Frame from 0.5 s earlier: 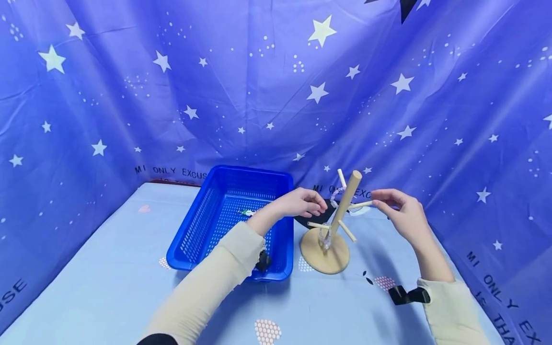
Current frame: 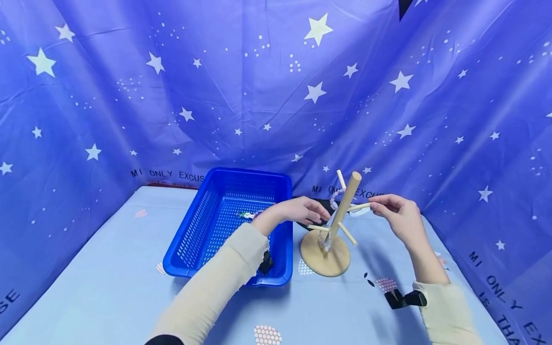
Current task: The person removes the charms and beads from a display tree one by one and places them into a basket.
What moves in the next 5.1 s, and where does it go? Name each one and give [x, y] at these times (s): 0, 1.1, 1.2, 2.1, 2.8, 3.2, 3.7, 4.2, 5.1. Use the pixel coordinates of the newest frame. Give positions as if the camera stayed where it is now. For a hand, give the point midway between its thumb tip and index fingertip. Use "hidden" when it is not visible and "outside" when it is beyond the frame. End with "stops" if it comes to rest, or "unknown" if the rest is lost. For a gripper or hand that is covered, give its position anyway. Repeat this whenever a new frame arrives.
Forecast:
clear white bead bracelet: [325, 241] [313, 240] [309, 239] [285, 206] [260, 205] [250, 214] [241, 228] stops
left hand: [329, 221] [316, 226] [313, 225] [292, 193] [266, 193] [255, 203] [246, 218] [241, 217] [266, 193]

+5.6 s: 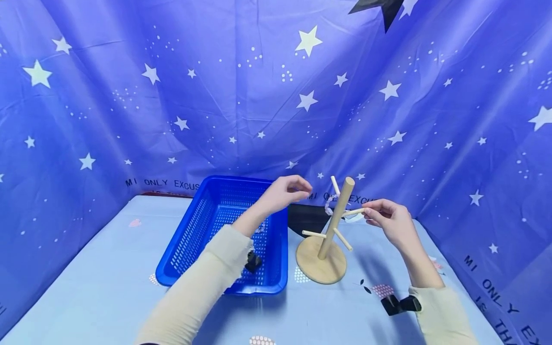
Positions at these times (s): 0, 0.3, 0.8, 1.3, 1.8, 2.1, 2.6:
purple bead bracelet: [332, 205] [332, 205] [331, 199] [325, 182] [294, 180] [281, 186] [269, 214]
left hand: [314, 192] [336, 197] [338, 189] [329, 170] [300, 168] [286, 174] [274, 204]

